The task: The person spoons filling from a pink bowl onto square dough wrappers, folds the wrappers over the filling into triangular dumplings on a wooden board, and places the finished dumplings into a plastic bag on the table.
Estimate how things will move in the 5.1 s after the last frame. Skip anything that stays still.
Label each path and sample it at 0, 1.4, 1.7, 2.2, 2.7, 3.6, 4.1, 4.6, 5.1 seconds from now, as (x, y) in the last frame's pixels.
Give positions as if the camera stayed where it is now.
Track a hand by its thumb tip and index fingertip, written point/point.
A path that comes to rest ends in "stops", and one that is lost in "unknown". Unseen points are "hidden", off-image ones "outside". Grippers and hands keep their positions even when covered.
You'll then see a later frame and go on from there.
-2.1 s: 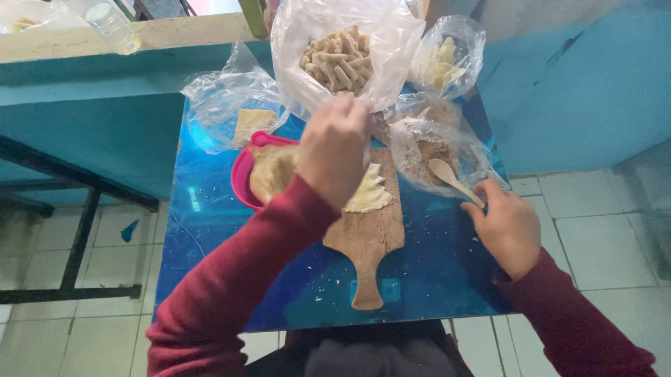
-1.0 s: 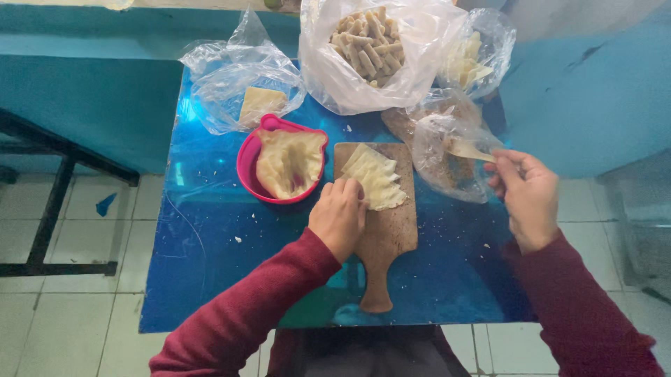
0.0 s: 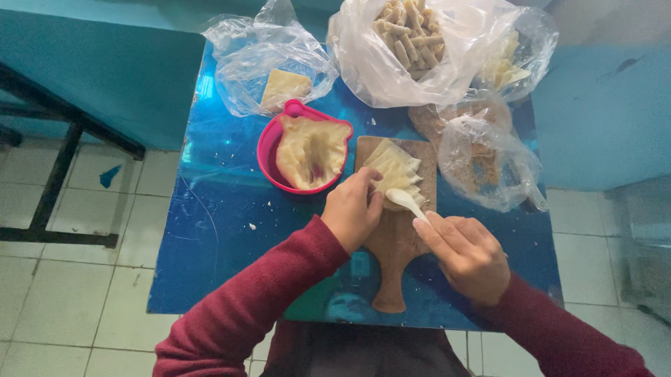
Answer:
cream plastic spoon: (406, 202) (484, 186) stops
pale dough wrapper: (394, 196) (402, 199) (395, 197) (393, 189) (395, 190) (396, 184) (392, 182) (388, 170) (380, 153)
left hand: (379, 194)/(376, 178) (386, 216)/(395, 206) (384, 220)/(385, 205) (385, 190)/(384, 186) (381, 202)/(382, 195) (381, 196)/(385, 188) (375, 193)/(379, 186) (369, 187)/(379, 172) (375, 181)/(379, 164)
right hand: (446, 240)/(422, 217) (414, 206)/(415, 192) (405, 205)/(406, 199) (400, 190)/(407, 188) (406, 201)/(399, 191) (402, 193)/(402, 188) (400, 191)/(397, 186) (404, 186)/(391, 177) (415, 160)/(415, 150)

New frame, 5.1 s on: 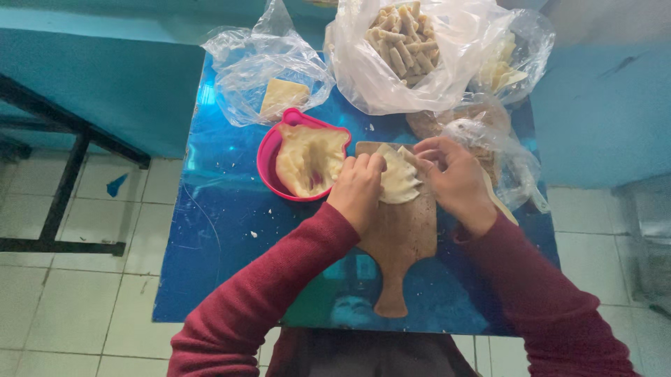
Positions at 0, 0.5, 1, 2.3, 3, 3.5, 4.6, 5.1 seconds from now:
cream plastic spoon: (495, 198) (495, 198) (495, 198) (474, 146) (455, 205) (405, 235) (481, 192) (481, 192)
pale dough wrapper: (384, 160) (414, 160) hidden hidden hidden hidden hidden hidden
pale dough wrapper: (398, 192) (398, 192) (398, 192) (413, 175) (396, 237) (400, 236) (407, 238) (402, 236)
left hand: (379, 186)/(383, 169) (425, 171)/(421, 155) (377, 118)/(385, 112) (402, 166)/(400, 141) (384, 226)/(374, 220) (381, 240)/(372, 231) (401, 242)/(395, 238) (395, 254)/(402, 234)
right hand: (419, 164)/(419, 153) (450, 190)/(437, 178) (489, 196)/(499, 192) (486, 146)/(478, 142) (512, 207)/(490, 203) (451, 266)/(436, 249) (422, 246)/(431, 241) (428, 251)/(426, 238)

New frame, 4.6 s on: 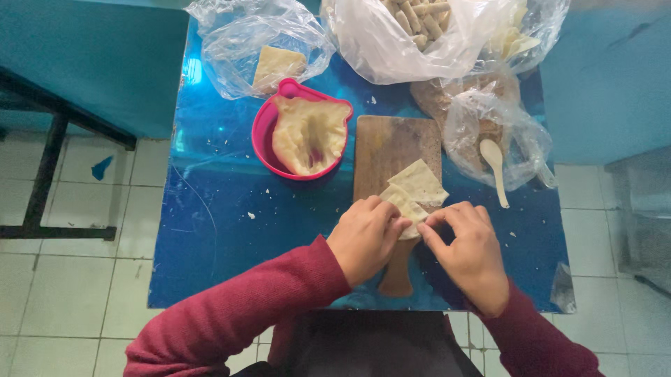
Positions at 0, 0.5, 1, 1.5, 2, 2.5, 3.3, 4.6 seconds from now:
pale dough wrapper: (409, 220) (404, 218) (405, 219) (403, 221) (398, 220) (395, 219) (393, 226) (397, 190)
left hand: (401, 223)/(395, 220) (395, 236)/(403, 215) (380, 243)/(394, 232) (388, 241)/(392, 227) (384, 220)/(387, 215) (378, 230)/(384, 223) (372, 238)/(381, 230) (381, 221)/(385, 196)
right hand: (422, 228)/(431, 222) (429, 232)/(427, 219) (440, 238)/(431, 224) (413, 232)/(414, 221) (409, 226)/(410, 214) (405, 226)/(403, 219) (403, 237)/(401, 232) (410, 198)/(406, 184)

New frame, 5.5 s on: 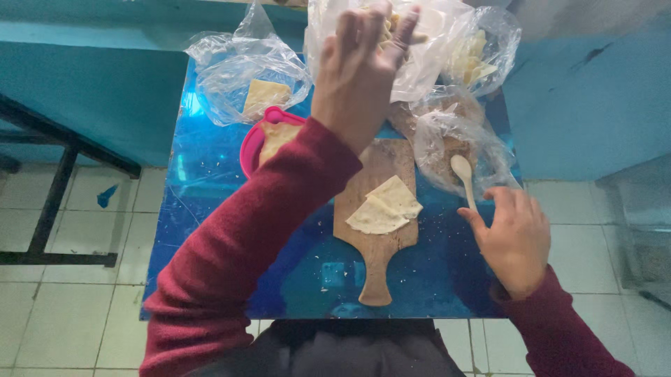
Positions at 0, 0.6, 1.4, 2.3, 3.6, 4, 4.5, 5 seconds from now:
cream plastic spoon: (465, 178) (464, 165) (464, 150) (390, 221) (461, 182) stops
pale dough wrapper: (375, 218) (375, 218) (372, 227) (357, 224) (365, 225) (363, 227) (359, 224) (358, 220)
left hand: (393, 62)/(420, 5) (358, 228)/(341, 217) (357, 235)/(365, 220) (362, 235)/(358, 203) (381, 240)/(388, 203) (383, 249)/(393, 213) (376, 258)/(388, 242) (380, 245)/(377, 242)
right hand: (463, 209)/(490, 196) (485, 180)/(487, 171) (484, 160)/(487, 155) (440, 251)/(434, 236) (433, 232)/(437, 221) (411, 241)/(416, 229) (408, 261)/(398, 238) (393, 239)/(396, 233)

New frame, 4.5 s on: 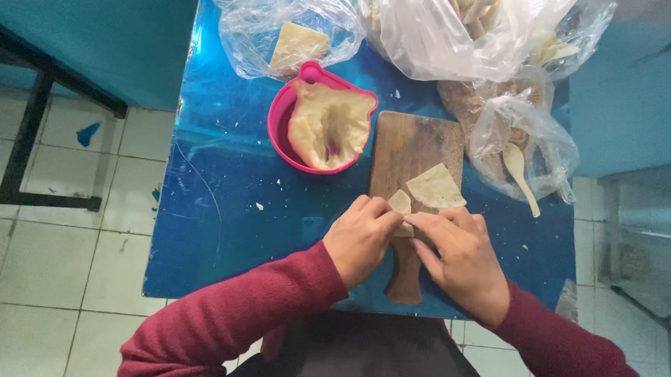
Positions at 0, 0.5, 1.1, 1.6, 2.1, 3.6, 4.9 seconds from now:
cream plastic spoon: (519, 176) (519, 176) (519, 176) (519, 176) (519, 176) (519, 176) (518, 136)
pale dough wrapper: (436, 187) (436, 187) (436, 187) (436, 187) (436, 187) (436, 187) (391, 200)
left hand: (384, 236)/(400, 222) (389, 223)/(386, 219) (375, 235)/(380, 225) (372, 232)/(382, 224) (380, 225)/(384, 217) (460, 115)/(500, 77) (370, 201)/(371, 179)
right hand: (418, 244)/(412, 219) (405, 219)/(408, 213) (402, 233)/(399, 223) (405, 233)/(398, 220) (405, 220)/(403, 210) (503, 182)/(517, 168) (539, 139)/(532, 139)

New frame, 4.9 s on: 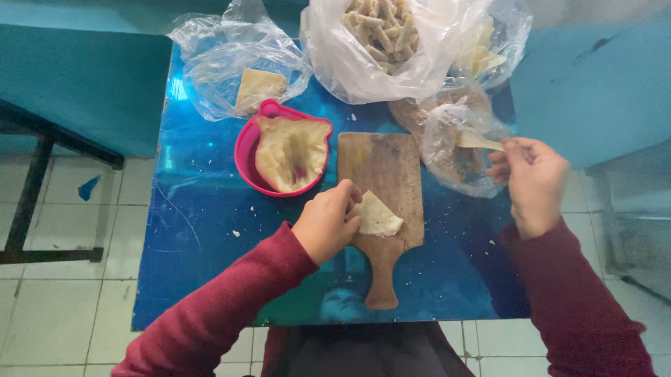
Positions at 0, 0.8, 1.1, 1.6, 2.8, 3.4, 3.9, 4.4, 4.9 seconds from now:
cream plastic spoon: (480, 141) (484, 159) (493, 168) (395, 212) (474, 177) stops
left hand: (356, 219)/(355, 199) (368, 223)/(367, 201) (365, 221)/(366, 200) (362, 218)/(361, 197) (376, 215)/(383, 192) (371, 231)/(383, 213) (368, 247)/(368, 229) (374, 215)/(367, 209) (366, 226)/(367, 220)
right hand: (508, 141)/(502, 142) (522, 163)/(514, 163) (542, 174)/(533, 174) (436, 222)/(431, 214) (455, 210)/(464, 192) (402, 223)/(402, 217) (393, 233)/(389, 222) (388, 217)/(396, 211) (389, 223)/(383, 214)

